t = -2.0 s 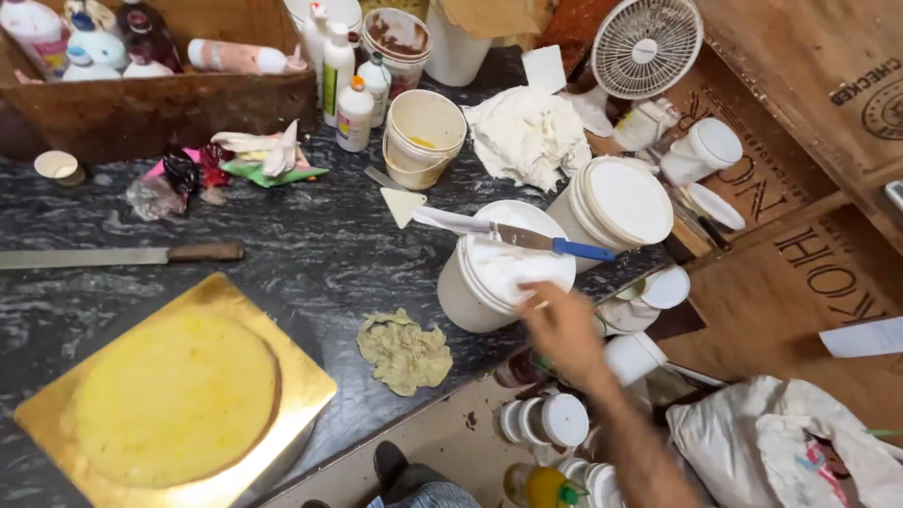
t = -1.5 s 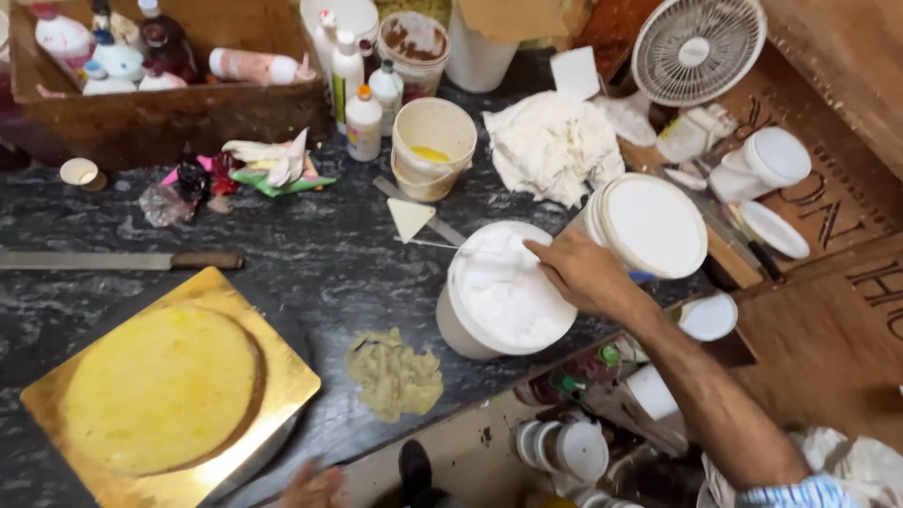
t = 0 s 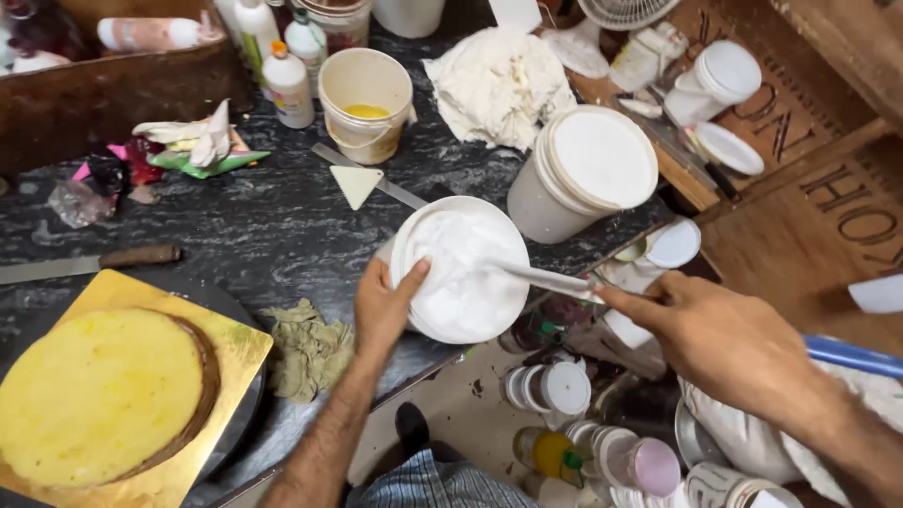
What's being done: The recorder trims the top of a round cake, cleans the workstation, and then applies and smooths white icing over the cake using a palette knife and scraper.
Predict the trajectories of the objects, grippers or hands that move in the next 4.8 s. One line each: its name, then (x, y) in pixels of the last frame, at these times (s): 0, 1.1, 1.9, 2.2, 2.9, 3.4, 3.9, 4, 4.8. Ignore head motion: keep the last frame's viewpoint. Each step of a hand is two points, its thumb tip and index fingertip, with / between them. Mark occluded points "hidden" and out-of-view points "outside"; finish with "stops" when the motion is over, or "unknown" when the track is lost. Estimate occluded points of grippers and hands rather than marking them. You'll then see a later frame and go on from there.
blue-handled palette knife: (600, 294) (529, 329) (517, 331) (519, 330) (487, 379) (467, 369) (462, 330) (458, 340) (547, 406)
open white icing bucket: (454, 271) (446, 280) (442, 285) (438, 291) (436, 298) (439, 299) (424, 283) (420, 285) (444, 299)
left hand: (423, 263)/(406, 267) (459, 261)/(409, 271) (442, 274)/(399, 290) (437, 276)/(396, 289) (424, 286)/(381, 298) (424, 287)/(382, 305) (406, 265)/(375, 292) (400, 264)/(372, 291) (422, 280)/(387, 292)
right hand: (657, 338)/(599, 290) (534, 352)/(521, 320) (509, 362)/(500, 336) (513, 354)/(507, 338) (505, 386)/(493, 348) (483, 379)/(480, 365) (480, 373)/(467, 332) (481, 389)/(466, 345) (574, 435)/(558, 412)

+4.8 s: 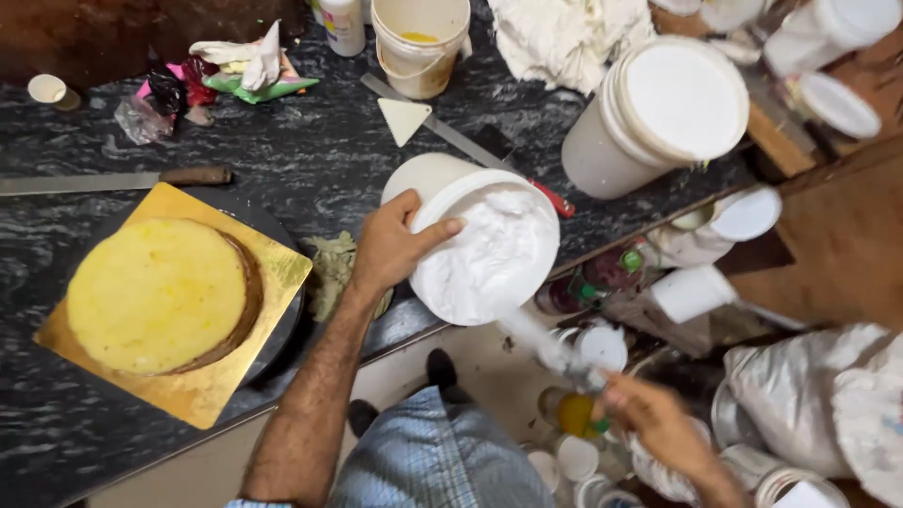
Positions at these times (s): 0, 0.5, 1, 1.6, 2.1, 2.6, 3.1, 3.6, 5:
blue-handled palette knife: (576, 367) (525, 387) (553, 329) (237, 331) (544, 266) (539, 343) (534, 260) (222, 312) (270, 272)
open white icing bucket: (476, 240) (511, 240) (480, 206) (407, 254) (428, 225) (521, 230) (459, 194) (437, 218) (437, 218)
left hand: (455, 221)/(418, 231) (483, 243)/(439, 245) (415, 207)/(412, 231) (359, 343)/(349, 326) (403, 186)/(405, 223) (502, 215)/(458, 224) (398, 221)/(408, 234) (202, 414)/(173, 391) (252, 396)/(228, 366)
right hand: (601, 400)/(586, 375) (543, 399)/(528, 373) (576, 364)/(562, 327) (299, 353)/(261, 327) (576, 321)/(558, 274) (568, 375)/(552, 345) (551, 319)/(530, 299) (284, 334)/(242, 315) (306, 309)/(258, 286)

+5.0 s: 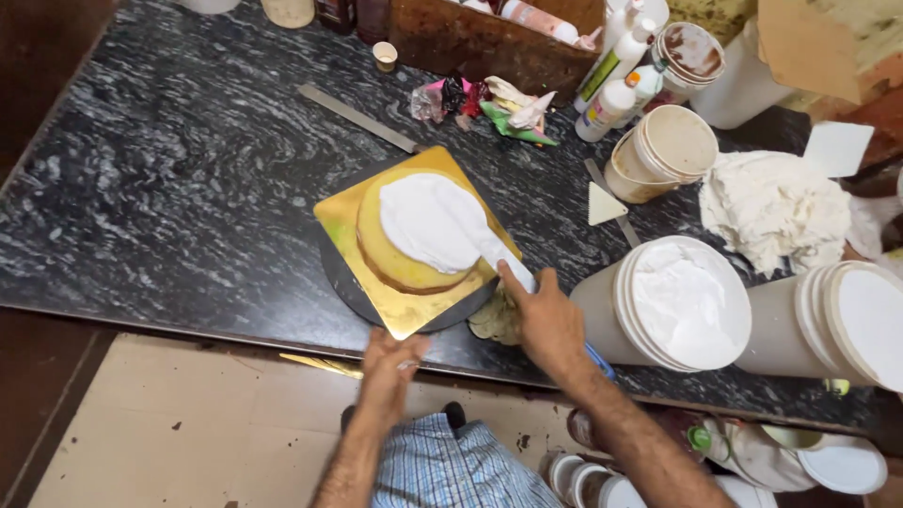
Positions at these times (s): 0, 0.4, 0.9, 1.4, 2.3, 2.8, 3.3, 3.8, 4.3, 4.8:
blue-handled palette knife: (511, 268) (507, 267) (482, 275) (458, 297) (469, 288) (501, 277) (504, 261) (492, 261) (475, 278) (482, 272)
left hand: (418, 350)/(401, 315) (411, 351)/(394, 314) (406, 355)/(391, 311) (368, 328)/(367, 291) (407, 354)/(398, 321) (414, 360)/(399, 323) (409, 369)/(399, 326) (380, 343)/(359, 290) (335, 328)/(348, 307) (326, 247)/(339, 249)
right hand: (517, 311)/(495, 273) (518, 317)/(496, 278) (505, 329)/(492, 295) (491, 340)/(474, 304) (496, 326)/(479, 292) (508, 318)/(485, 274) (510, 309)/(490, 269) (510, 315)/(488, 273) (497, 328)/(481, 290) (506, 322)/(492, 284)

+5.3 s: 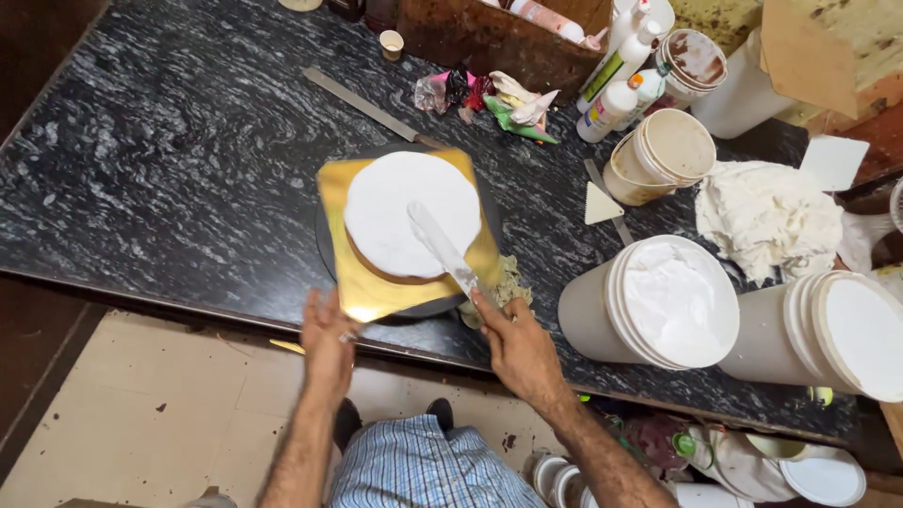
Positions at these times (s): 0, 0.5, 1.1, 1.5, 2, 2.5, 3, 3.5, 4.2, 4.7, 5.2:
blue-handled palette knife: (466, 279) (428, 294) (508, 237) (457, 272) (398, 292) (672, 411) (682, 367) (659, 403) (631, 496) (607, 479) (699, 392)
open white icing bucket: (653, 303) (653, 303) (653, 303) (653, 303) (653, 303) (653, 303) (663, 299) (653, 325) (633, 316) (630, 322) (621, 286)
left hand: (361, 322)/(339, 289) (414, 357)/(401, 315) (321, 250)/(335, 249) (478, 392)/(463, 352) (401, 336)/(386, 305) (542, 311)/(539, 311) (644, 246)/(613, 262) (677, 317)/(647, 284) (662, 317)/(623, 290) (672, 334)/(626, 305) (473, 313)/(456, 279)
right hand: (487, 330)/(474, 292) (455, 342)/(439, 307) (509, 290)/(505, 258) (476, 321)/(467, 285) (431, 336)/(422, 294) (672, 475)/(677, 418) (692, 391)/(674, 401) (673, 437)/(674, 434) outside/(633, 500) outside/(617, 483) (742, 440)/(727, 411)

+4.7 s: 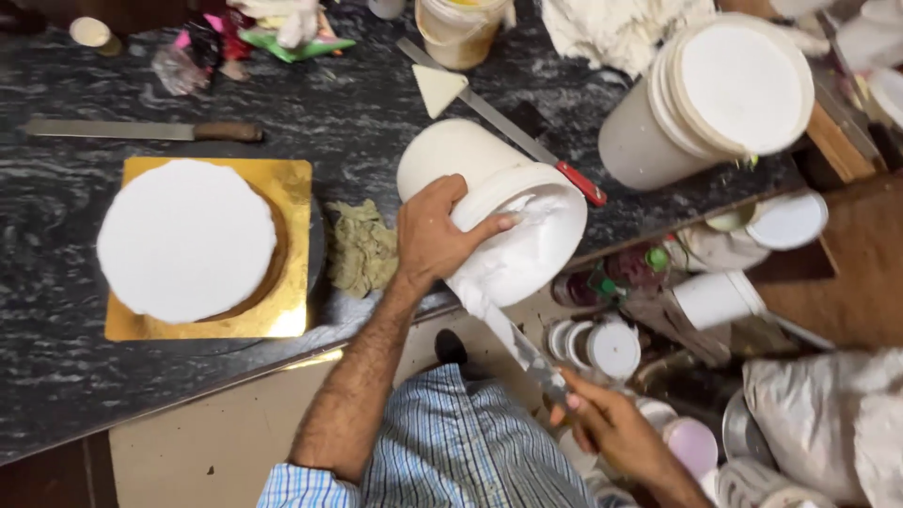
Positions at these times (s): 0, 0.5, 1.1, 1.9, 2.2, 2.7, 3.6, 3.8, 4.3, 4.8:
blue-handled palette knife: (543, 373) (624, 226) (85, 272) (94, 303) outside (655, 211) (611, 343) (624, 310) (636, 330) (554, 82)
open white icing bucket: (494, 216) (486, 174) (486, 174) (486, 174) (486, 174) (486, 174) (513, 213) (514, 219) (493, 182) (489, 175)
round cake on gold board: (190, 243) (190, 243) (198, 237) (179, 244) (186, 243) (194, 244) (194, 244) (194, 244) (194, 244) (205, 224)
dark round cake turntable: (210, 250) (210, 250) (234, 271) (216, 272) (221, 274) (219, 257) (219, 257) (219, 257) (219, 257) (237, 261)
left hand: (513, 221)/(459, 214) (331, 299)/(306, 269) (249, 317)/(228, 307) (168, 322)/(171, 308) (168, 327)/(171, 312) (394, 233)/(409, 242) (514, 224)/(472, 215) (519, 231)/(476, 216) (443, 185)/(434, 206) (298, 301)/(294, 288)
right hand: (570, 404)/(555, 370) (676, 252)/(655, 231) (57, 251)/(73, 270) (69, 303)/(91, 302) outside (707, 245)/(680, 197) (627, 348)/(598, 329) (645, 325)/(618, 296) (668, 345)/(633, 322) (634, 59)/(572, 55)

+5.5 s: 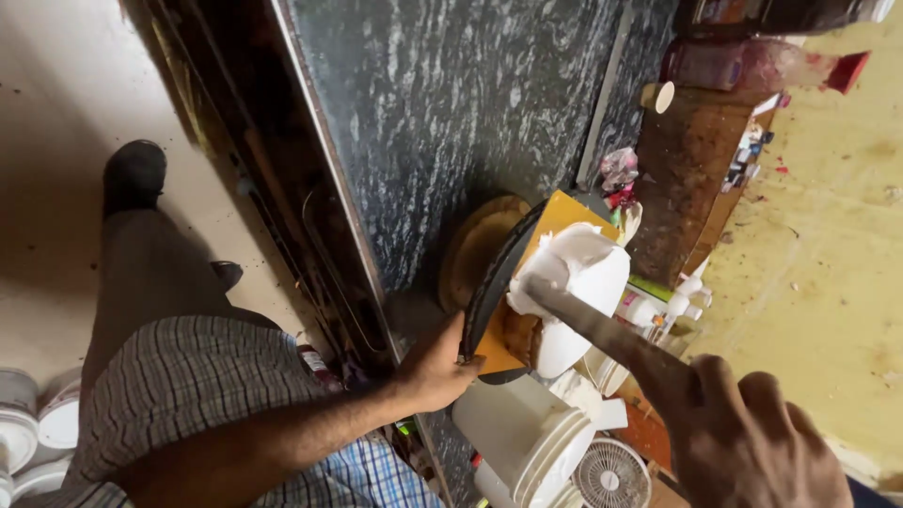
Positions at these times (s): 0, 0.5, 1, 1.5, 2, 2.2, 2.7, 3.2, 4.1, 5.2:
blue-handled palette knife: (628, 350) (613, 375) (621, 354) (650, 313) (673, 289) (654, 327) (762, 368) outside outside outside
open white icing bucket: (525, 435) (525, 435) (525, 435) (525, 435) (525, 435) (525, 435) (525, 435) (533, 441) (546, 478) (544, 475)
round cake on gold board: (567, 296) (568, 292) (565, 289) (567, 289) (564, 286) (571, 290) (577, 314) stops
dark round cake turntable: (497, 282) (504, 275) (502, 269) (509, 264) (510, 259) (512, 263) (532, 293) stops
left hand: (481, 360)/(481, 324) (484, 333)/(476, 283) (482, 311)/(472, 273) (483, 332)/(471, 300) (485, 322)/(472, 299) (490, 313)/(478, 295) (489, 278)/(481, 253) (535, 475)/(508, 451) outside/(567, 491) (582, 500)/(567, 470)
right hand: (690, 400)/(624, 342) (670, 420)/(611, 373) (660, 396)/(619, 351) (710, 357)/(653, 305) (739, 311)/(679, 265) (704, 371)/(664, 323) (768, 436)/(782, 398) outside outside outside

